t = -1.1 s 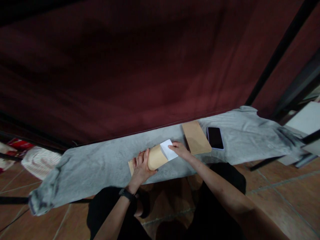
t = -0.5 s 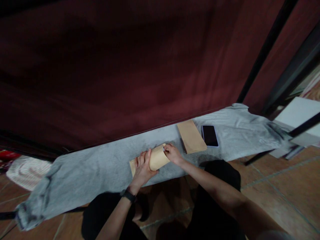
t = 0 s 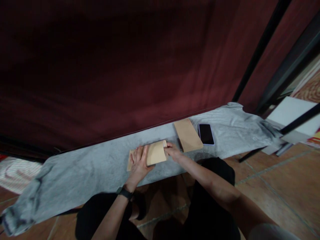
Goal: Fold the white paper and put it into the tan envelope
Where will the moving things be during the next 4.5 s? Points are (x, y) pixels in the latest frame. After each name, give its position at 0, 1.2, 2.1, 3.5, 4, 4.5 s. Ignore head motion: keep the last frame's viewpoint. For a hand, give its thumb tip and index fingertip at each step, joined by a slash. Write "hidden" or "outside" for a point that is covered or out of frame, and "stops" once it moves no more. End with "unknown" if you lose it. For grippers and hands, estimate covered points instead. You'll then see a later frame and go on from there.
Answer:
left hand: (152, 165)/(145, 147) (147, 159)/(143, 151) (156, 156)/(156, 148) (155, 176)/(154, 165) (157, 178)/(154, 166) (150, 175)/(149, 167)
right hand: (162, 150)/(161, 145) (161, 162)/(156, 159) (162, 164)/(156, 159) (158, 164)/(154, 162) (160, 174)/(155, 167) (161, 172)/(158, 163)

